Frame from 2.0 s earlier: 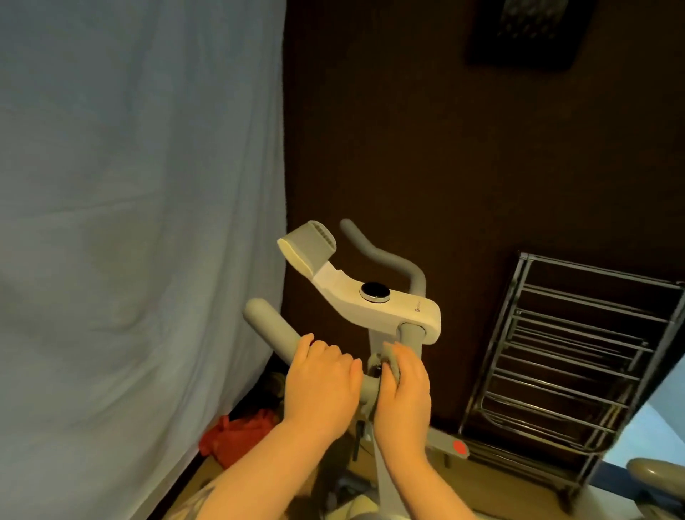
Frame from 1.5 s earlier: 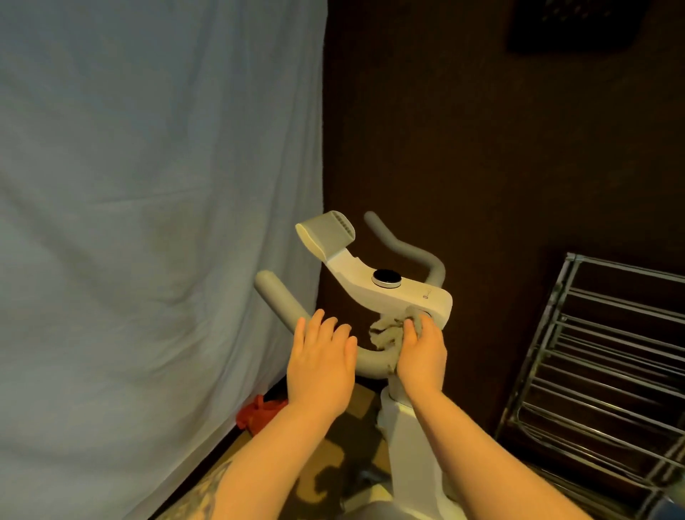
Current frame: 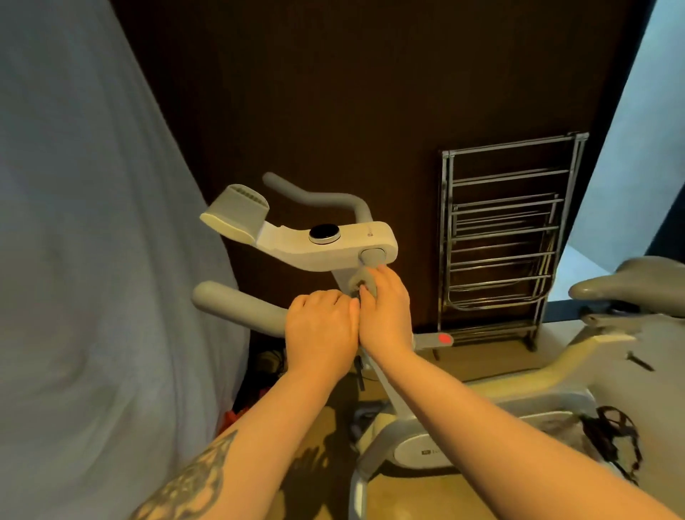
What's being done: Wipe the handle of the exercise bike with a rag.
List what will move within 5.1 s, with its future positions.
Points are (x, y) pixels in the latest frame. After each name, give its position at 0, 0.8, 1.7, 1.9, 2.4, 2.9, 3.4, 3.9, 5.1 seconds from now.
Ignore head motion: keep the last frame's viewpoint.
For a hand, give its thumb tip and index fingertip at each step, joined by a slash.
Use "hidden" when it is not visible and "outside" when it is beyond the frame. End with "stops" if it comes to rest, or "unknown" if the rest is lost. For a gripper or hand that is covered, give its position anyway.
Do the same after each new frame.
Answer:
grey rag: (363, 282) (366, 285) (361, 283) (356, 277) (355, 293) (276, 325) (251, 315) (228, 304) (254, 315)
left hand: (344, 312)/(342, 323) (342, 298)/(342, 305) (336, 302)/(332, 308) (337, 305)/(333, 312) (348, 309)/(345, 305) (238, 323)/(250, 284) (206, 322)/(228, 280) (174, 299)/(189, 269) (218, 296)/(201, 275)
right hand: (365, 282)/(362, 270) (377, 276)/(373, 257) (368, 298)/(354, 273) (367, 276)/(359, 252) (359, 298)/(348, 273) (263, 336)/(262, 290) (250, 332)/(252, 275) (205, 313)/(223, 268) (225, 325)/(214, 327)

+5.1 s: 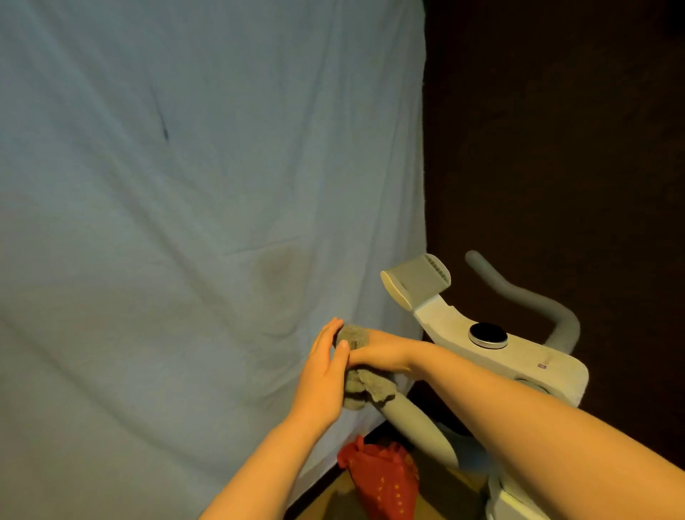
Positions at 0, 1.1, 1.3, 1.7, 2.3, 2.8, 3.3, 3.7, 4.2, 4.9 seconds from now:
grey rag: (362, 371) (362, 368) (366, 373) (469, 456) (475, 444) (471, 432) (412, 424) (470, 441) (483, 432) (502, 413)
left hand: (344, 340)/(344, 319) (329, 328)/(348, 323) (339, 336)/(363, 330) (447, 398)/(472, 396) (461, 370)/(473, 401) (454, 370)/(469, 392) (410, 358)/(408, 383) (431, 388)/(433, 410) (454, 384)/(461, 407) (470, 390)/(468, 413)
right hand: (337, 365)/(330, 361) (332, 370)/(338, 341) (339, 390)/(366, 343) (453, 456)/(449, 415) (487, 408)/(475, 393) (463, 428)/(453, 409) (380, 432)/(403, 388) (439, 467)/(453, 426) (483, 410)/(483, 396) (506, 429)/(518, 391)

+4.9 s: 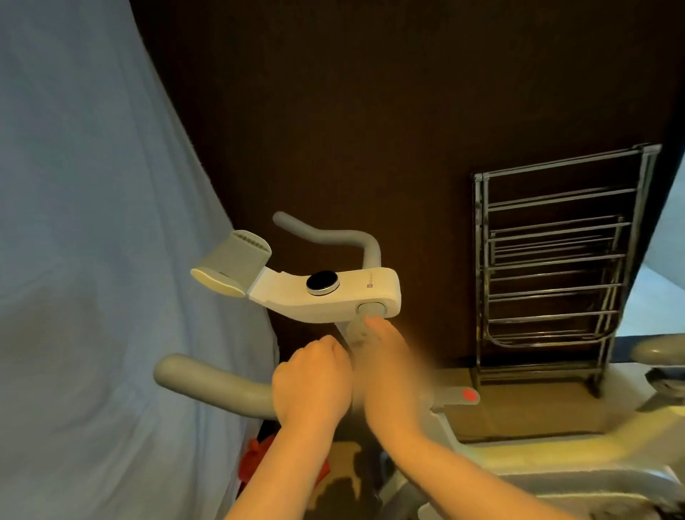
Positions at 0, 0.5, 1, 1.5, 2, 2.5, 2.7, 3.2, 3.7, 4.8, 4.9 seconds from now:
grey rag: (361, 341) (372, 317) (375, 325) (390, 296) (397, 299) (377, 308) (392, 293) (399, 314) (393, 312) (392, 296) (408, 280)
left hand: (331, 339)/(337, 359) (346, 338)/(348, 351) (363, 327)/(350, 309) (364, 280)/(363, 270) (355, 240)/(361, 250) (294, 279)/(303, 287) (287, 264)/(294, 273) (368, 278)/(371, 284) (339, 266)/(340, 282) (366, 268)/(370, 260) (367, 277)/(365, 267)
right hand: (368, 352)/(365, 316) (381, 319)/(375, 300) (377, 297)/(379, 310) (380, 264)/(370, 258) (370, 236)/(369, 255) (378, 280)/(375, 277) (367, 268)/(397, 273) (372, 285)/(374, 286) (376, 280)/(392, 279) (383, 258)/(387, 259) (398, 239)/(405, 239)

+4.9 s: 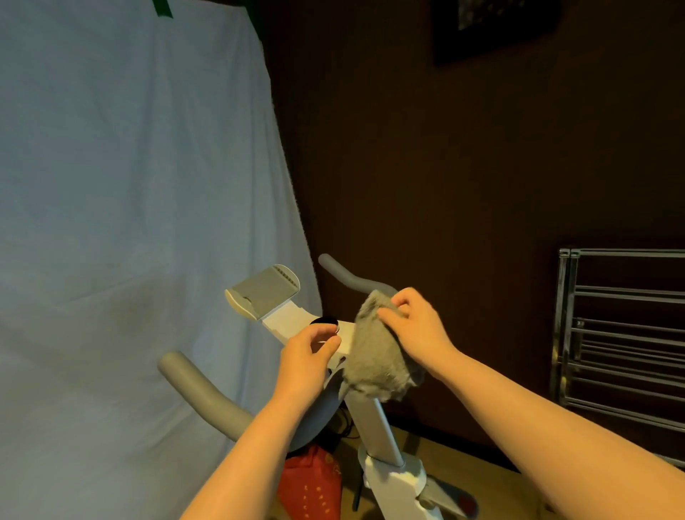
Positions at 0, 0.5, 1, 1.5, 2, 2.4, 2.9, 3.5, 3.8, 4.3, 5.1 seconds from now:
grey rag: (378, 350) (356, 334) (366, 331) (357, 324) (357, 330) (357, 320) (363, 330) (359, 331) (354, 331) (350, 320) (319, 312)
left hand: (337, 335)/(340, 325) (321, 345)/(330, 333) (347, 339)/(356, 326) (342, 341)/(353, 323) (339, 345)/(350, 329) (342, 339)/(352, 329) (342, 337)/(350, 336) (321, 341)/(333, 330) (310, 350)/(313, 325) (289, 339)/(296, 320) (272, 343)/(272, 316)
right hand: (378, 307)/(387, 309) (357, 336)/(348, 326) (353, 341)/(349, 326) (356, 332)/(350, 316) (353, 339)/(346, 324) (359, 322)/(356, 312) (358, 341)/(358, 322) (339, 340)/(334, 325) (342, 340)/(339, 324) (321, 332)/(317, 311) (293, 326)/(284, 311)

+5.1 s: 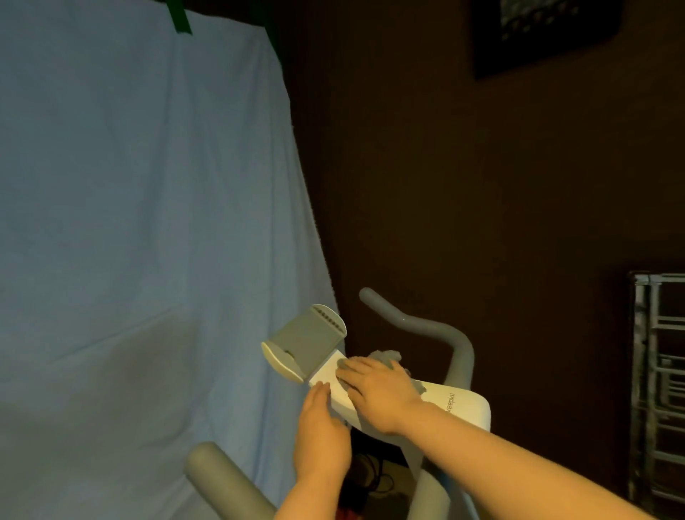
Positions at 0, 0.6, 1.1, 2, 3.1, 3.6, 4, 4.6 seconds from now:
grey rag: (379, 367) (370, 371) (377, 369) (373, 378) (380, 373) (432, 383) (453, 394) (445, 383)
left hand: (326, 413)/(321, 375) (337, 411)/(343, 390) (337, 411)/(341, 390) (341, 413)/(344, 397) (336, 420)/(327, 381) (393, 399)/(400, 371) (412, 392)/(413, 370) (409, 400)/(416, 374)
right hand: (348, 387)/(333, 365) (353, 390)/(335, 370) (346, 386)/(335, 361) (354, 406)/(332, 384) (353, 395)/(339, 362) (410, 400)/(404, 370) (427, 419)/(411, 386) (428, 391)/(412, 371)

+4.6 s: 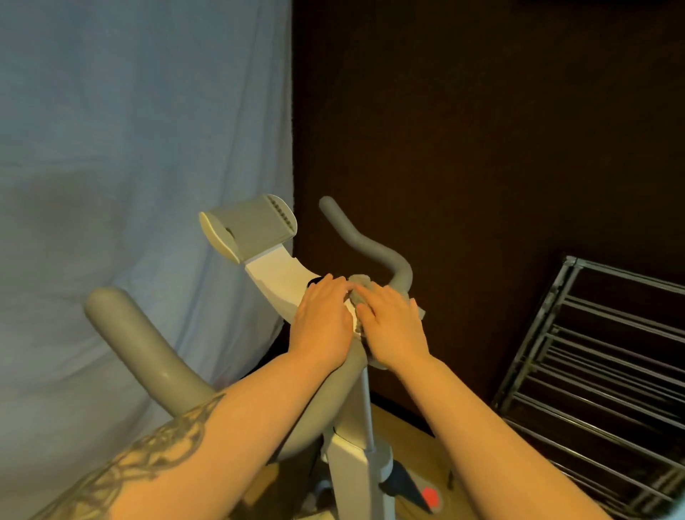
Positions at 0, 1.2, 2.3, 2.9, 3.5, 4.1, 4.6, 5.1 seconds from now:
grey rag: (379, 296) (381, 306) (406, 278) (402, 280) (390, 293) (392, 304) (383, 312) (391, 312)
left hand: (342, 301)/(355, 281) (347, 303)/(355, 281) (377, 285)/(369, 300) (371, 283)/(364, 301) (341, 271)/(342, 280) (336, 283)/(338, 269) (332, 281)/(336, 269) (314, 275)/(331, 264)
right hand: (362, 298)/(352, 280) (371, 315)/(361, 291) (399, 267)/(380, 266) (393, 276)/(374, 279) (364, 315)/(357, 299) (361, 290)/(349, 280) (350, 326)/(343, 309) (359, 286)/(352, 281)

